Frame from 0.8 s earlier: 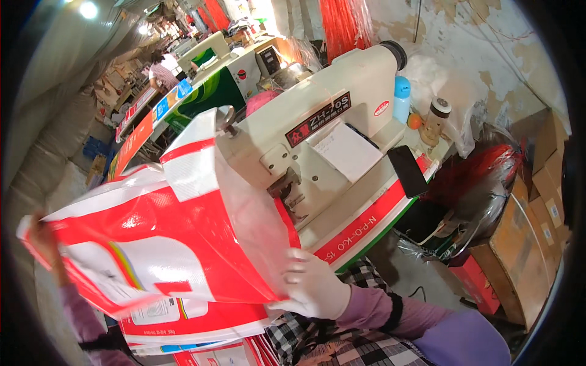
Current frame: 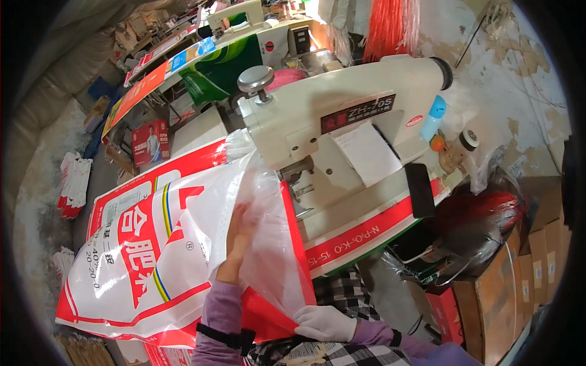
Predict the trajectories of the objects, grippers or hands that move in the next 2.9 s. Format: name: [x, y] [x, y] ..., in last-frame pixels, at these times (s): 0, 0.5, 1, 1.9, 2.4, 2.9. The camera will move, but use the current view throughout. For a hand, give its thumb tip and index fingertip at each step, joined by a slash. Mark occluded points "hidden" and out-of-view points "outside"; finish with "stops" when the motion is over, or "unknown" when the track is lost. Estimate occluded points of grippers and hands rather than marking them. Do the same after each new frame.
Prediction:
red and white fertilizer bag with clear liner: [179, 249] [174, 248] [171, 240] [174, 252] [184, 253] [193, 251]
left hand: [267, 222]/[257, 196] [277, 235]/[267, 210] [256, 234]/[253, 224] [278, 223]/[278, 211] [288, 211]/[276, 189] [279, 333]/[263, 313]
right hand: [300, 331]/[301, 328] [260, 228]/[268, 221] [266, 229]/[273, 210] [280, 225]/[279, 219] [299, 332]/[303, 326] [318, 315]/[320, 308]

